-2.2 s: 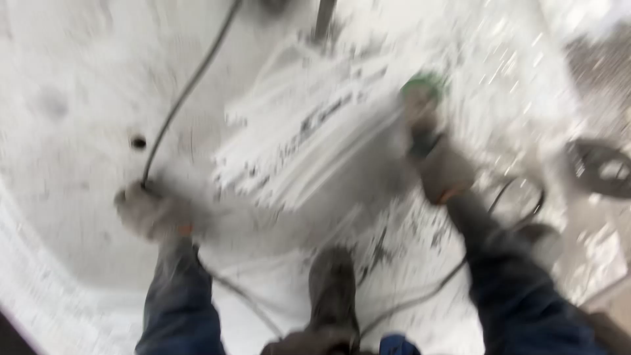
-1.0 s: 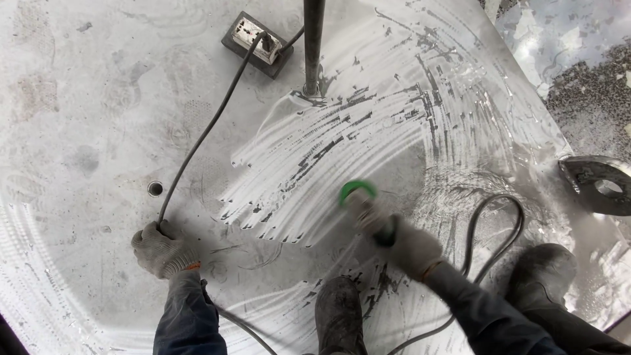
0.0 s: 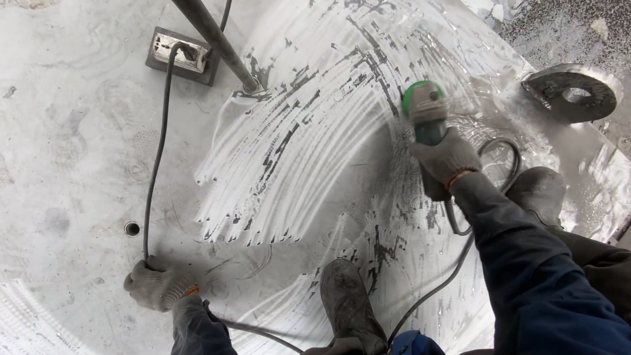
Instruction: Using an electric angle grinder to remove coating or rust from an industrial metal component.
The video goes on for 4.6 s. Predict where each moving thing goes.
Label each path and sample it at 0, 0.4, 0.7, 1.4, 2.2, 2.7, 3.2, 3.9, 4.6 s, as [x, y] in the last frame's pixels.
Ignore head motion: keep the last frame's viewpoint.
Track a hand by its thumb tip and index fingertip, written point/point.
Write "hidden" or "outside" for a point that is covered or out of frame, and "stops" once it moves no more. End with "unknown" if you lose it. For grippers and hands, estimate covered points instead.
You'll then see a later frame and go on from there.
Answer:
angle grinder with green disc: [429, 128] [316, 241] [403, 132] [388, 163] [428, 123] [310, 233] [363, 150] [387, 135] [375, 127]
right hand: [415, 151]/[436, 148] [332, 251]/[341, 234] [391, 157]/[410, 146] [388, 191]/[402, 175] [415, 139]/[434, 130] [320, 250]/[325, 229] [357, 173]/[377, 156] [376, 154]/[400, 140] [365, 147]/[392, 124]

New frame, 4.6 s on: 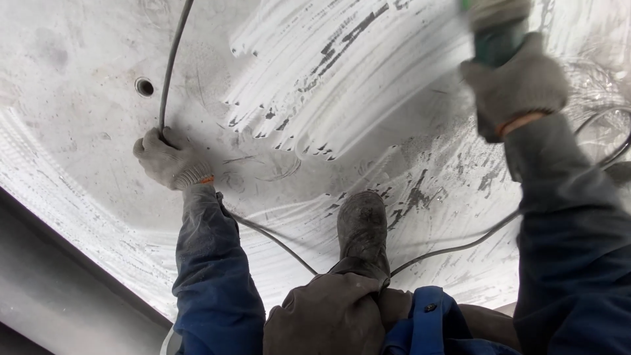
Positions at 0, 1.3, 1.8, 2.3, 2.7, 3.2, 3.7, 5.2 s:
angle grinder with green disc: [498, 41] [453, 69] [326, 169] [359, 132] [498, 100] [376, 167] [460, 145] [418, 177]
black power cord: [162, 134] [167, 136] [161, 134] [162, 130] [161, 128] [162, 131] [161, 132] [247, 233]
left hand: [164, 130]/[163, 135] [169, 131]/[164, 137] [164, 129]/[161, 133] [166, 127]/[161, 131] [164, 125]/[160, 130] [167, 127]/[160, 131] [165, 127]/[159, 131] [276, 283]/[277, 260]
right hand: [468, 68]/[524, 45] [430, 92]/[476, 67] [336, 196]/[345, 168] [359, 151]/[381, 129] [473, 123]/[511, 107] [383, 185]/[398, 164] [450, 165]/[479, 152] [426, 205]/[441, 171]

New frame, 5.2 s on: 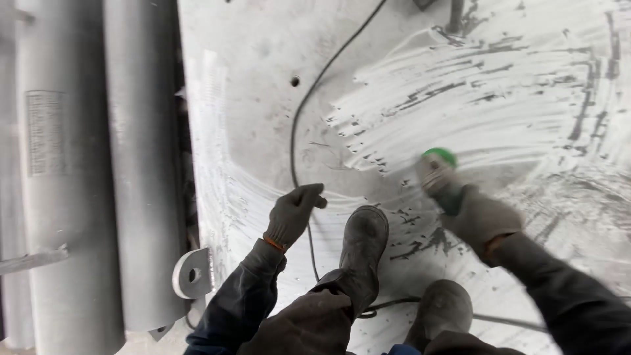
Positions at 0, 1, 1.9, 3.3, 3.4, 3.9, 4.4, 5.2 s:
angle grinder with green disc: [446, 192] [389, 208] [394, 220] [381, 204] [426, 191] [390, 199] [555, 178] [523, 197]
left hand: [308, 186]/[316, 182] [406, 230]/[415, 213] [411, 238]/[410, 232] [397, 204]/[395, 209] [447, 198]/[440, 204] [402, 201]/[397, 206] [576, 198]/[551, 201] [549, 217]/[526, 216]
right hand: [443, 216]/[468, 199] [397, 228]/[413, 230] [409, 256]/[417, 228] [393, 239]/[398, 209] [432, 226]/[443, 210] [412, 229]/[422, 200] [520, 202]/[526, 201] [505, 230]/[514, 223]

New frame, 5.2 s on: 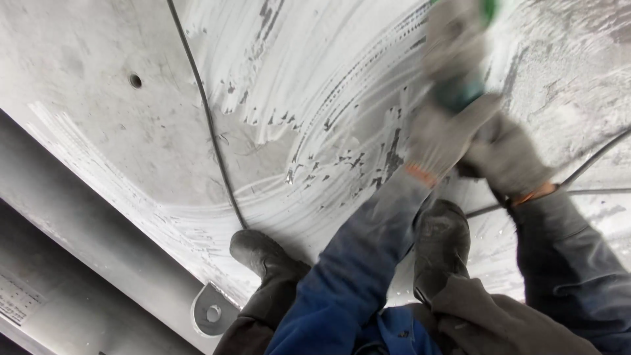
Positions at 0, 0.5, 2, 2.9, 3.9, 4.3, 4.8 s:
angle grinder with green disc: [459, 84] [505, 51] [532, 61] [401, 170] [488, 97] [387, 162] [487, 106]
left hand: [498, 97]/[474, 100] [549, 73]/[516, 82] [571, 80]/[530, 82] [446, 184]/[445, 170] [522, 122]/[507, 126] [422, 167]/[420, 157] [508, 136]/[503, 122]
right hand: [454, 141]/[463, 119] [484, 117]/[489, 106] [511, 116]/[515, 104] [447, 198]/[453, 159] [477, 160]/[485, 141] [427, 204]/[421, 154] [490, 158]/[494, 140]

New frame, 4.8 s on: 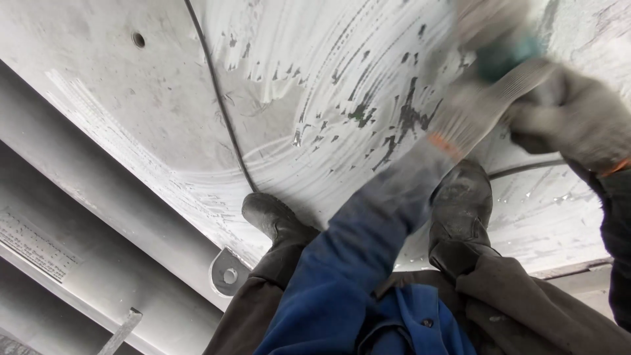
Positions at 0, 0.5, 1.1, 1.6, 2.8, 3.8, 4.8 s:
angle grinder with green disc: [508, 54] [605, 46] [567, 27] [555, 53] [407, 77] [342, 128] [421, 63]
left hand: [530, 89]/[527, 74] [630, 74]/[598, 74] [597, 60]/[562, 44] [593, 87]/[555, 80] [457, 116]/[444, 87] [363, 129]/[371, 123] [445, 91]/[436, 77]
right hand: [507, 115]/[514, 95] [582, 144]/[584, 136] [547, 98]/[562, 89] [541, 124]/[551, 106] [436, 126]/[440, 109] [374, 158]/[381, 129] [420, 118]/[428, 96]

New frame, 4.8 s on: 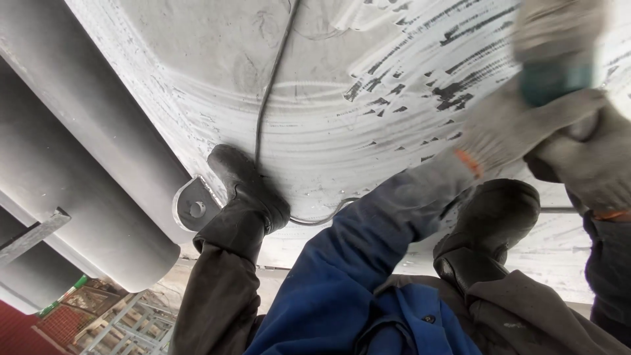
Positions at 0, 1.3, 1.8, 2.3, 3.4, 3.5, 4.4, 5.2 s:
angle grinder with green disc: [557, 69] [504, 140] [519, 145] hidden [530, 181] [538, 186] [525, 149] [435, 167]
left hand: [576, 117]/[547, 90] [545, 172]/[536, 153] [522, 188]/[532, 177] [418, 303]/[443, 246] [279, 77]/[257, 26] [279, 79]/[258, 25] [239, 84]/[257, 36] [238, 80]/[259, 35]
right hand: [525, 134]/[540, 111] [515, 196]/[524, 157] unknown

